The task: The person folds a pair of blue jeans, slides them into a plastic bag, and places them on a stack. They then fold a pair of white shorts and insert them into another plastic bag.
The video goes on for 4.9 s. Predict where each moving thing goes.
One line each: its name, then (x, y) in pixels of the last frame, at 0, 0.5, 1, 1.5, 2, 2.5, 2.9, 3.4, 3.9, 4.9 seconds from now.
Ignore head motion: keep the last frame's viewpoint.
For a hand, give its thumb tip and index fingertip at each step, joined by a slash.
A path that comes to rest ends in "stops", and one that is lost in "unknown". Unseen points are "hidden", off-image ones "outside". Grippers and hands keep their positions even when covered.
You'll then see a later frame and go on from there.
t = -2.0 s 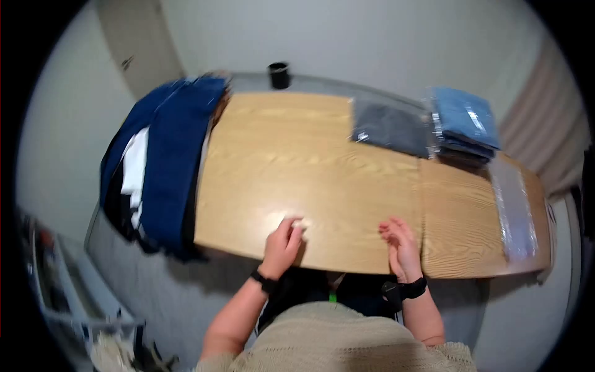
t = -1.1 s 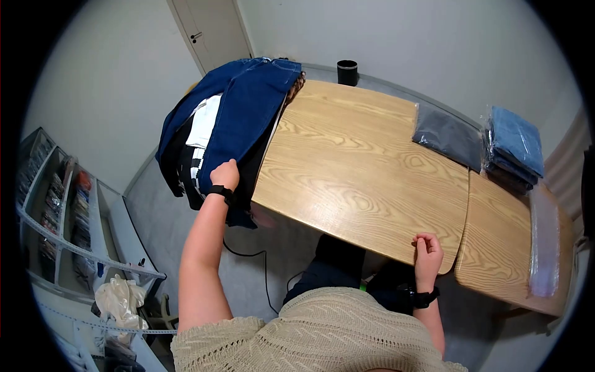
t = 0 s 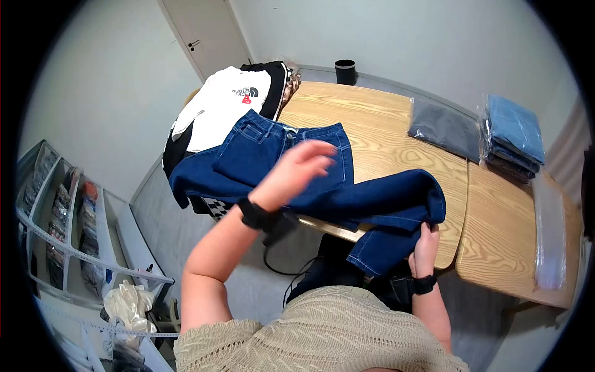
dark blue jeans: (321, 191) (306, 183) (271, 182) (182, 204) (170, 248) (207, 210) (216, 187) (212, 185) (206, 209) (179, 219)
left hand: (327, 158)/(334, 145) (247, 132)/(232, 124) (226, 112)/(226, 111) (122, 194)/(117, 175) (94, 261)/(93, 234) (150, 203)/(153, 196) (223, 208)/(212, 181) (239, 208)/(226, 180) (233, 245)/(222, 206) (150, 214)/(136, 203)
right hand: (423, 217)/(422, 208) (423, 217)/(420, 209) (354, 214)/(354, 215) (283, 231)/(288, 221) (259, 218)/(263, 193) (272, 163)/(266, 166) (240, 182)/(231, 181) (238, 190)/(229, 189) (233, 206)/(229, 211) (240, 259)/(245, 240)

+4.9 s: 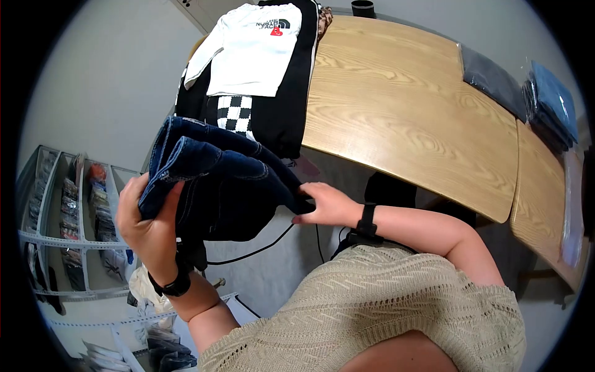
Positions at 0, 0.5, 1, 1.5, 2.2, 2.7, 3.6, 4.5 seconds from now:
dark blue jeans: (228, 181) (204, 187) (185, 195) (415, 195) (402, 142) (438, 143) (496, 164) (491, 166)
left hand: (178, 182)/(153, 172) (119, 198)/(101, 190) (61, 242)/(59, 253) (117, 139)/(119, 130) (247, 96)/(243, 97) (250, 98)/(246, 100) (437, 190)/(451, 158) (391, 173)/(414, 150)
right hand: (297, 219)/(300, 193) (325, 186)/(326, 178) (329, 195)/(328, 191) (543, 230)/(551, 224) (552, 153)/(550, 151) (535, 194)/(535, 195) (567, 211)/(563, 214) (560, 226)/(557, 227)

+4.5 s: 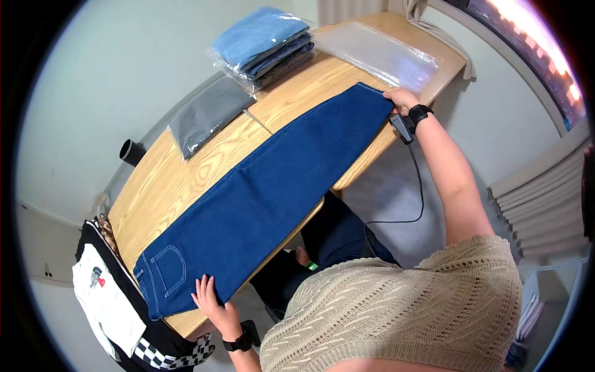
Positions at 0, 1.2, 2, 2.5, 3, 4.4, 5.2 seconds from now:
dark blue jeans: (256, 195) (245, 211) (250, 205) (252, 206) (253, 201) (251, 210) (212, 242)
left hand: (222, 301)/(210, 275) (165, 224)/(164, 226) (167, 219)/(167, 226) (170, 225)/(167, 227) (172, 226)/(169, 227) (165, 229)/(158, 224) (181, 301)/(169, 289)
right hand: (380, 89)/(379, 93) (379, 94)/(383, 99) (312, 116)/(310, 109) (313, 115)/(314, 112) (338, 91)/(339, 83) (387, 85)/(393, 81) (251, 282)/(220, 277)

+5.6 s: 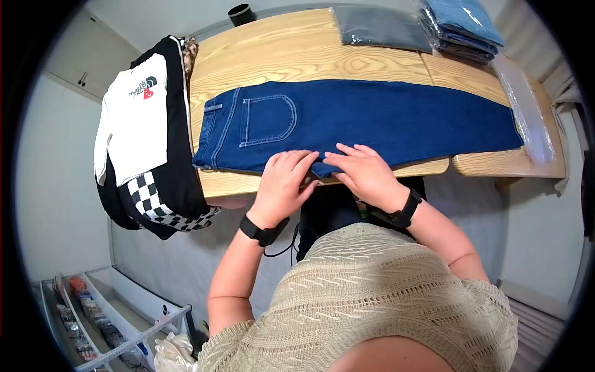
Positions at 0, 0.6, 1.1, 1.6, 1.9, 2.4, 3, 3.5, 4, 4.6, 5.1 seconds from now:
dark blue jeans: (349, 121) (339, 133) (340, 127) (337, 126) (356, 130) (378, 132) (382, 128) (384, 132) (375, 130) (366, 131) (368, 132)
left hand: (308, 179)/(317, 154) (284, 172)/(281, 171) (287, 147)/(280, 155) (292, 148)/(290, 149) (325, 166)/(324, 144) stops
right hand: (337, 175)/(329, 159) (393, 166)/(389, 158) (335, 154)/(335, 136) (319, 143)/(332, 143) (347, 146)/(355, 146) (514, 150)/(524, 152) (522, 133)/(520, 139) (506, 139)/(501, 134) (478, 142)/(476, 121) (473, 156)/(462, 130) (478, 146)/(491, 143)

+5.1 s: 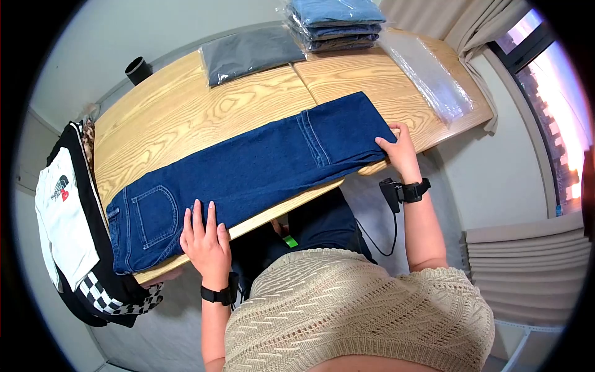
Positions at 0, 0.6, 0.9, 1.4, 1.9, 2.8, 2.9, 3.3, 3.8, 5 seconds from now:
dark blue jeans: (249, 175) (273, 161) (261, 166) (225, 182) (219, 183) (268, 161) stops
left hand: (218, 223)/(210, 203) (261, 211)/(252, 186) (261, 210)/(251, 187) (260, 212)/(234, 189) (258, 213)/(248, 188) stops
right hand: (376, 137)/(390, 128) (384, 121)/(380, 114) (373, 123)/(371, 116) (300, 187)/(278, 163) (299, 185)/(277, 162) (411, 130)/(414, 124) (378, 123)/(383, 117) (355, 130)/(359, 121) (344, 136)/(345, 128) (395, 125)/(407, 121)

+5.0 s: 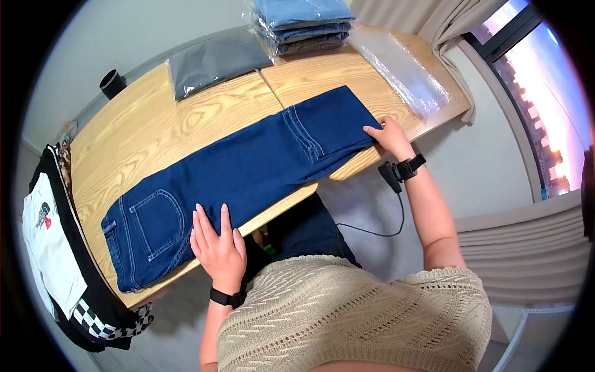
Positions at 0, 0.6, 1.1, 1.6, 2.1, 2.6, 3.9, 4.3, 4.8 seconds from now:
dark blue jeans: (237, 177) (236, 179) (193, 200) (184, 207) (178, 211) (184, 211) (183, 209) (201, 187) (241, 175)
left hand: (230, 228)/(221, 204) (231, 229)/(222, 204) (230, 229)/(195, 211) (231, 230)/(205, 209) (197, 262)/(185, 240) (131, 283)/(126, 263) (122, 270)/(129, 265) (149, 204)/(123, 188) (223, 227)/(212, 200)
right hand: (368, 125)/(380, 120) (342, 127)/(332, 123) (266, 196)/(243, 169) (265, 201)/(238, 181) (222, 235)/(201, 212) (222, 234)/(203, 210) (215, 231)/(200, 207) (217, 231)/(203, 208) (220, 234)/(210, 212)

